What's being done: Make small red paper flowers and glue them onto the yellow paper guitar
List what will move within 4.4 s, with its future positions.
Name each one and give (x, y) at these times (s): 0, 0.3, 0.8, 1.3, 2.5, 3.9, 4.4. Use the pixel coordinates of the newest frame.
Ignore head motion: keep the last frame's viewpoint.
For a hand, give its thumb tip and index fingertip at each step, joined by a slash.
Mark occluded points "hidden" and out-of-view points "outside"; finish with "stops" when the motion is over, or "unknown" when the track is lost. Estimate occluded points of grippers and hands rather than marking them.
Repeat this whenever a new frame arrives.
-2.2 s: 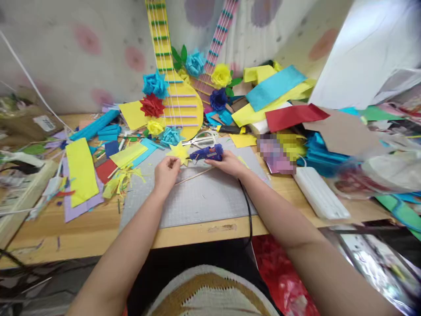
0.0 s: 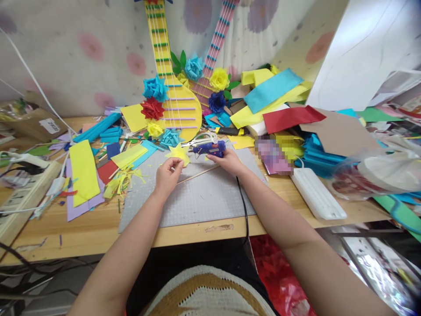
blue hot glue gun: (212, 148) (220, 141) (221, 139) stops
left hand: (182, 162)/(182, 163) (191, 158)/(192, 160) (182, 162)/(182, 165) (159, 156)/(157, 157) (171, 159)/(172, 161) (165, 170)/(172, 147) (163, 168)/(164, 143)
right hand: (206, 156)/(209, 155) (212, 147)/(218, 155) (213, 145)/(219, 154) stops

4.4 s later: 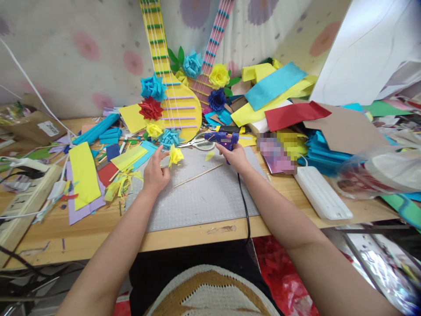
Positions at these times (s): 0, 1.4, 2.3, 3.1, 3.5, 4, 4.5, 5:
blue hot glue gun: (224, 138) (224, 138) (224, 138) (233, 136) (233, 137) (226, 137) (212, 153) (209, 155)
small yellow paper petal: (210, 155) (210, 155) (210, 155) (211, 153) (211, 154) (201, 154) (180, 161) (182, 164)
left hand: (163, 169)/(163, 144) (161, 160)/(152, 141) (172, 165)/(171, 151) (212, 156)/(207, 153) (210, 157)/(205, 154) (203, 157)/(201, 157) (181, 165)/(184, 169) (182, 166)/(184, 171)
right hand: (215, 144)/(221, 151) (215, 144)/(221, 151) (216, 144)/(221, 150) (225, 138)/(225, 145) (224, 139)/(225, 145) (219, 143)/(219, 150) (207, 161)/(212, 162) (205, 162)/(208, 161)

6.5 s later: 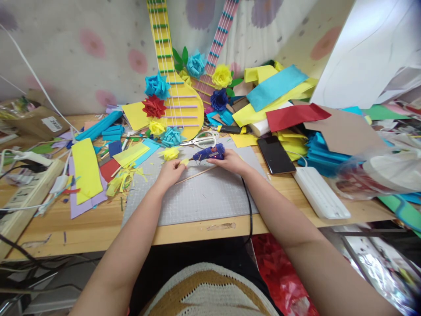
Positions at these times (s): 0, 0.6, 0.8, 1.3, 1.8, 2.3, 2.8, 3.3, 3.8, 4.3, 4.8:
blue hot glue gun: (211, 154) (250, 131) (245, 139) (240, 146) stops
yellow paper flower: (171, 154) (171, 154) (171, 154) (171, 154) (171, 154) (168, 155) (182, 165) (190, 157) (193, 157) (194, 157) (195, 154)
small yellow paper petal: (185, 162) (168, 152) (162, 147) (145, 148) (148, 149) (151, 149) (166, 150) (171, 152) (176, 155) (181, 157) (185, 161)
left hand: (184, 165)/(186, 170) (178, 158)/(181, 162) (163, 152)/(168, 154) (146, 150)/(151, 151) (149, 151)/(154, 151) (156, 152)/(157, 151) (170, 152)/(171, 154) (169, 152)/(172, 147) (179, 160)/(185, 150) (180, 159)/(183, 152) (186, 157)/(181, 152)
right hand: (207, 161)/(210, 159) (240, 139)/(242, 144) (237, 148)/(242, 150) (238, 158)/(245, 154) (195, 161)/(200, 150) (177, 160)/(184, 147) (193, 170)/(191, 151) (197, 162)/(198, 151) (201, 162)/(200, 150) stops

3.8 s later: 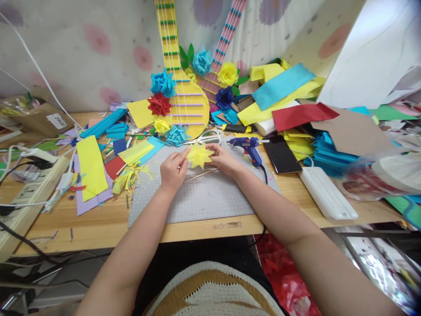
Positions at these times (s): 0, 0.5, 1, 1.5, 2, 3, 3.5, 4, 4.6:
small yellow paper petal: (182, 153) (187, 155) (191, 159) (189, 157) (190, 156) hidden hidden hidden hidden
left hand: (185, 158)/(191, 148) (186, 157)/(189, 150) (192, 155)/(186, 150) (187, 153)/(185, 153) (192, 158)/(186, 157) (197, 162)/(198, 165) (187, 155)/(189, 165) (188, 170)/(196, 147) (188, 169)/(194, 144)

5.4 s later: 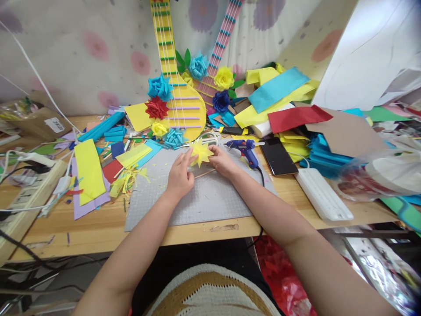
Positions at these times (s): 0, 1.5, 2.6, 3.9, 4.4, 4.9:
blue hot glue gun: (243, 147) (243, 147) (243, 147) (243, 147) (243, 148) (236, 143)
yellow paper flower: (201, 153) (189, 160) (193, 157) (182, 159) stops
left hand: (187, 173)/(194, 147) (181, 159)/(173, 151) (181, 154)/(176, 151) (182, 160)/(174, 153) (177, 156)/(176, 154) (171, 153)/(178, 153)
right hand: (205, 160)/(208, 152) (205, 153)/(209, 149) (197, 160)/(204, 148) (258, 128)/(255, 123) (247, 154)/(248, 147) (227, 151)/(229, 154)

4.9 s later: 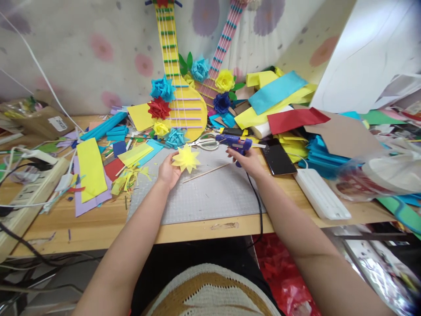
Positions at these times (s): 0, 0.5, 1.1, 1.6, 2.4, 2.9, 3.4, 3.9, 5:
blue hot glue gun: (236, 142) (215, 158) stops
left hand: (172, 152)/(179, 152) (177, 151)/(181, 152) (187, 161)/(182, 152) stops
right hand: (227, 151)/(229, 154) (210, 165)/(209, 162) (209, 166)/(208, 164) (210, 165)/(212, 165) stops

